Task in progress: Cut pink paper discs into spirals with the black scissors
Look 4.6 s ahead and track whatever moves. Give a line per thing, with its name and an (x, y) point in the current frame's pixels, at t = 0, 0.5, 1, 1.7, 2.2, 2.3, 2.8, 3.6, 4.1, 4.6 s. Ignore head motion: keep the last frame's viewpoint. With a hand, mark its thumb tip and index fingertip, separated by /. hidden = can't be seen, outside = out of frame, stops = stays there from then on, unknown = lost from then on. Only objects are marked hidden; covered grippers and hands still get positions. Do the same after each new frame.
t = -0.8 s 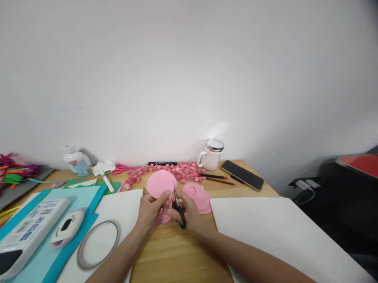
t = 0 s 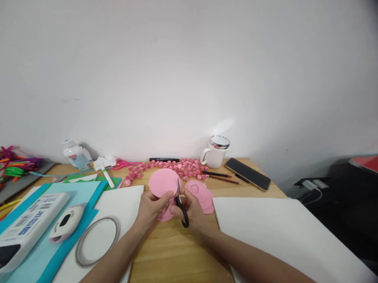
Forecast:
left hand: (173, 192)/(164, 208) (172, 190)/(167, 203) (173, 192)/(167, 204) (173, 192)/(164, 207) (169, 188)/(167, 198) (169, 188)/(167, 200) (174, 192)/(167, 205) (171, 190)/(166, 200) (172, 190)/(165, 204) (173, 191)/(166, 204)
right hand: (168, 211)/(176, 200) (168, 209)/(176, 204) (168, 211)/(176, 198) (169, 209)/(176, 200) (169, 208)/(175, 202) (168, 210)/(174, 203) (169, 209)/(178, 192) (170, 206)/(178, 196) stops

